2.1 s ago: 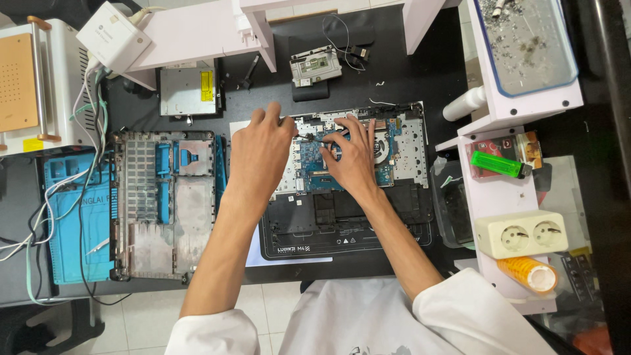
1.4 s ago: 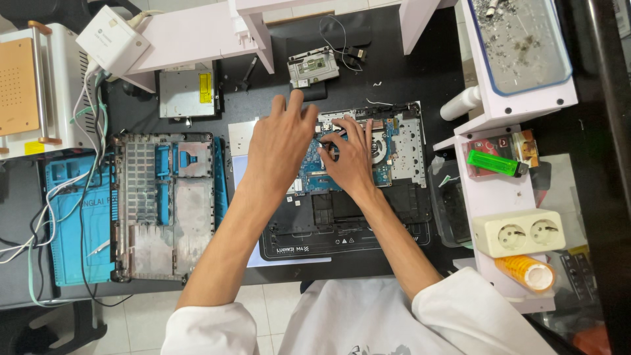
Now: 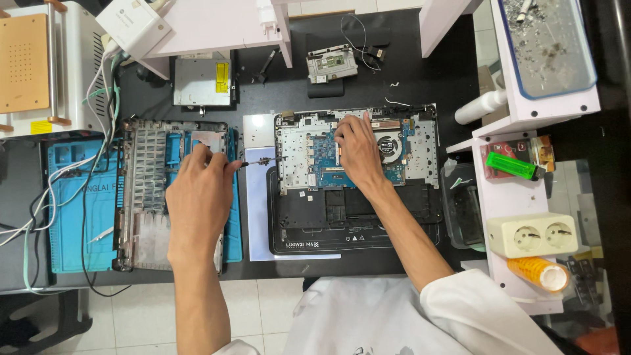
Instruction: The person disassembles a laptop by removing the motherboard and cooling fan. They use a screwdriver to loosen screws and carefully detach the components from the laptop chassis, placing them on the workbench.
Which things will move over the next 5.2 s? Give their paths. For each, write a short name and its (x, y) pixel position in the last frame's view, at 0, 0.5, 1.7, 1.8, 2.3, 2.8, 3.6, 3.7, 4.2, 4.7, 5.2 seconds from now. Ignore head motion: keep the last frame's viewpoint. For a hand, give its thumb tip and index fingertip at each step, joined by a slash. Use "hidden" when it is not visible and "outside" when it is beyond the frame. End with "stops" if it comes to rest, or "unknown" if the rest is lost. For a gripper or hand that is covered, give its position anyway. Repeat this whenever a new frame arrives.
black-handled screwdriver: (245, 164) (242, 173) (196, 199) (205, 194) (314, 182) (338, 156) (340, 136) (339, 134) (317, 133) (295, 146) (296, 153)
copper heat pipe heatsink: (380, 124) (380, 124) (380, 124) (380, 124) (380, 124) (380, 124) (365, 125) (367, 123) (363, 111) (348, 55) (343, 49)
left hand: (237, 161)/(223, 169) (233, 170)/(221, 178) (178, 201)/(171, 211) (185, 199)/(180, 208) (292, 193)/(295, 194) (321, 168)/(330, 165) (325, 149)/(331, 158) (323, 149)/(331, 158) (306, 151)/(318, 160) (284, 164)/(298, 172) (289, 171)/(299, 175)
right hand: (339, 139)/(338, 137) (340, 139)/(336, 138) (275, 142)/(266, 132) (309, 156)/(306, 139) (350, 169)/(355, 151) (354, 157)/(356, 148) (395, 131)/(403, 113) (397, 128)/(404, 113) (390, 120)/(400, 103) (368, 61)/(373, 44) (383, 158)/(393, 123)

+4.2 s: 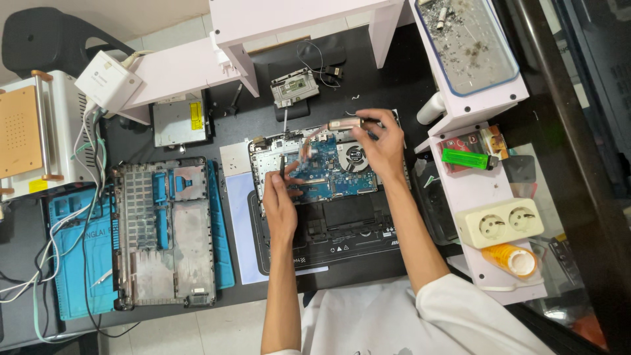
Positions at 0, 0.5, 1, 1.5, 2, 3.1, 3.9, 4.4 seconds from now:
black-handled screwdriver: (283, 155) (265, 170) (268, 177) (268, 186) (254, 189) (294, 180) (332, 142) (330, 143)
copper heat pipe heatsink: (327, 126) (308, 77) (300, 71) stops
left hand: (274, 174)/(289, 180) (256, 189)/(273, 194) (262, 195)/(275, 197) (261, 204)/(274, 207) (254, 205)/(271, 206) (281, 183)/(277, 185) (315, 165)/(320, 158) (312, 167)/(318, 154)
right hand: (352, 132)/(358, 114) (326, 79)/(327, 63) (351, 169)/(355, 134) (352, 180)/(352, 137) (349, 182)/(349, 140) (344, 180)/(345, 135) stops

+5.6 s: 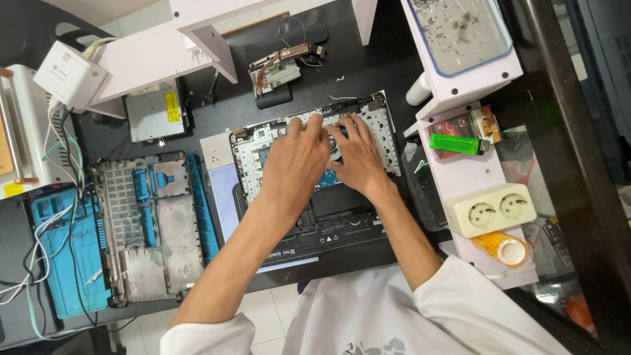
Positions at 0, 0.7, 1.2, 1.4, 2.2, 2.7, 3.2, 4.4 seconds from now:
black-handled screwdriver: hidden hidden hidden hidden (314, 134) (310, 136) (303, 138) (161, 193)
left hand: (306, 154)/(310, 140) (301, 148)/(302, 141) (299, 153)/(299, 147) (300, 151)/(298, 147) (291, 166)/(297, 148) (291, 164)/(295, 146) (285, 161)/(288, 151) (140, 197)/(135, 204)
right hand: (330, 167)/(328, 126) (330, 169)/(328, 127) (330, 168)/(328, 127) (330, 169)/(328, 127) (329, 169)/(327, 128) (330, 170)/(328, 128) (330, 169)/(328, 128) (224, 167)/(228, 165)

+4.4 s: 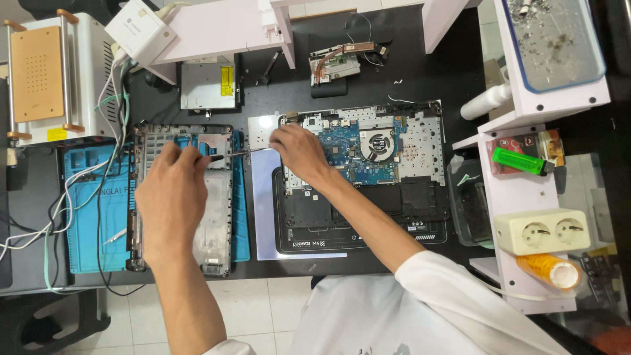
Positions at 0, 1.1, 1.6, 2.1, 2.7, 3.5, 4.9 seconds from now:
black-handled screwdriver: (223, 157) (362, 125) (389, 115) hidden hidden hidden (234, 145)
left hand: (204, 157)/(196, 163) (356, 127)/(353, 122) (370, 122)/(379, 113) (408, 106)/(410, 103) (399, 108)/(399, 105) (395, 111)/(395, 106) (217, 146)/(210, 149)
right hand: (271, 146)/(274, 145) (387, 157)/(401, 138) (386, 157)/(402, 137) (379, 163)/(402, 136) (377, 166)/(404, 131) (377, 168)/(402, 135) (298, 152)/(301, 149)

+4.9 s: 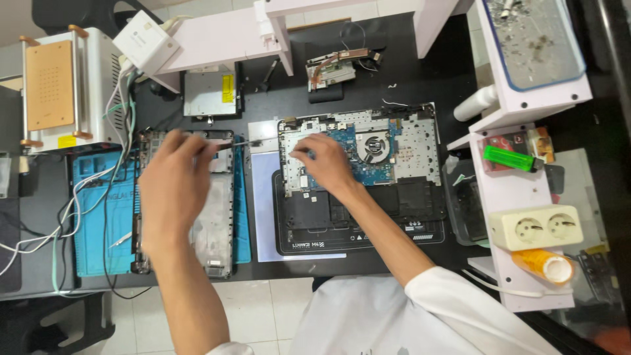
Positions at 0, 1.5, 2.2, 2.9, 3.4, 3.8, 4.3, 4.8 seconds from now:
black-handled screwdriver: (229, 146) (367, 138) (356, 116) (334, 113) (320, 133) (298, 132) (259, 174) (260, 202)
laptop cooling fan: (374, 146) (373, 147) (374, 139) (356, 132) (355, 151) (337, 145) (340, 65) (344, 68)
left hand: (212, 147)/(206, 150) (367, 163)/(354, 146) (369, 141)/(359, 142) (352, 133)/(342, 140) (339, 152)/(330, 161) (322, 151)/(311, 159) (258, 190)/(266, 201) (262, 220)/(257, 221)
right hand: (293, 154)/(296, 151) (382, 176)/(392, 153) (384, 176)/(396, 154) (382, 176)/(395, 155) (378, 166)/(383, 151) (356, 147)/(353, 143) (350, 70)/(352, 68) (344, 101)/(356, 73)

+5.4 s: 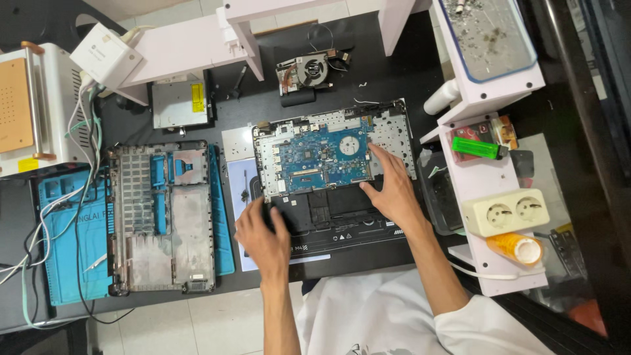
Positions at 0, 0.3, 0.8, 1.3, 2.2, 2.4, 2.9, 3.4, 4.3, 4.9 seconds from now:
blue laptop motherboard: (323, 158) (323, 158) (322, 159) (325, 165) (343, 159) (339, 154) (321, 57) stops
left hand: (274, 210)/(260, 198) (299, 187)/(282, 169) (290, 183)/(277, 169) (275, 185)/(266, 179) (289, 189)/(287, 186) (289, 184)/(284, 174) (276, 85)/(268, 76) (275, 83)/(267, 71) (332, 224)/(328, 204) (334, 227)/(330, 208)
right hand: (364, 185)/(372, 144) (368, 179)/(378, 141) (359, 168)/(364, 141) (373, 171)/(379, 153) (392, 164)/(396, 146) (386, 160)/(391, 138) (363, 64)/(372, 44) (361, 67)/(371, 41) (353, 220)/(349, 205) (348, 231)/(354, 210)

